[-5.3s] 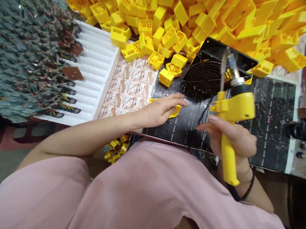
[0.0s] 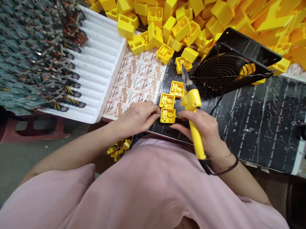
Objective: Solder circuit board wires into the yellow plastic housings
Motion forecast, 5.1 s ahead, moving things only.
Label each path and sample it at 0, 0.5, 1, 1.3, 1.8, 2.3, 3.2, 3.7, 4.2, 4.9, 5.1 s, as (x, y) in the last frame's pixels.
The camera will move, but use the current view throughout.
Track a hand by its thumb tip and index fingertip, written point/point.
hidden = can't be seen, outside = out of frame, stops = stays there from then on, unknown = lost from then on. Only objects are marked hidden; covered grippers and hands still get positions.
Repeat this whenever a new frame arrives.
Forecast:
yellow soldering gun: (193, 111) (207, 130) (226, 153) (223, 153) (229, 150) (231, 143) (229, 149) (223, 155) (230, 147) (227, 144) (226, 144)
left hand: (157, 114)/(158, 115) (166, 114)/(164, 116) (162, 115)/(160, 118) (163, 116)/(160, 118) (165, 115)/(160, 118) (166, 113)/(165, 117) (164, 115)/(163, 117) (163, 115)/(163, 119) (164, 115)/(163, 119) (165, 111)/(164, 113) (165, 111)/(164, 114)

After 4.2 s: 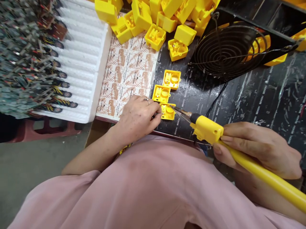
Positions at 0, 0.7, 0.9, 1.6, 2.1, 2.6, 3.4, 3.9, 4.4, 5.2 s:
yellow soldering gun: (229, 146) (224, 145) (223, 144) (224, 147) (222, 135) (220, 122) (190, 86) (184, 85) (227, 124) (208, 134)
left hand: (157, 110)/(157, 114) (158, 107)/(158, 109) (158, 106)/(157, 109) (159, 104)/(158, 108) (154, 101)/(154, 99) unknown
right hand: (212, 141)/(216, 143) (209, 135)/(212, 124) (208, 137)/(213, 130) (208, 137)/(212, 145) unknown

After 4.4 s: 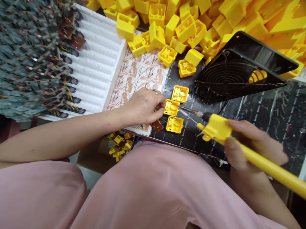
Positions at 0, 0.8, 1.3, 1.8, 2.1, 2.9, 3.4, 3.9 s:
yellow soldering gun: (234, 141) (218, 150) (222, 152) (224, 149) (226, 147) (223, 149) (227, 145) hidden
right hand: (219, 138)/(228, 119) (198, 141)/(204, 144) (198, 143)/(206, 145) unknown

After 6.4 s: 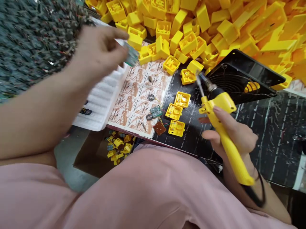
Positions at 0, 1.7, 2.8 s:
yellow soldering gun: (224, 124) (232, 140) hidden
right hand: (196, 128)/(209, 108) (213, 133)/(222, 121) unknown

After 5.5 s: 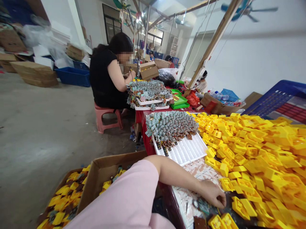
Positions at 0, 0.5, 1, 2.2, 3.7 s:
left hand: (223, 212)/(221, 207) (221, 212)/(221, 207) (219, 204)/(220, 207) (222, 208)/(218, 208) (222, 203)/(214, 195)

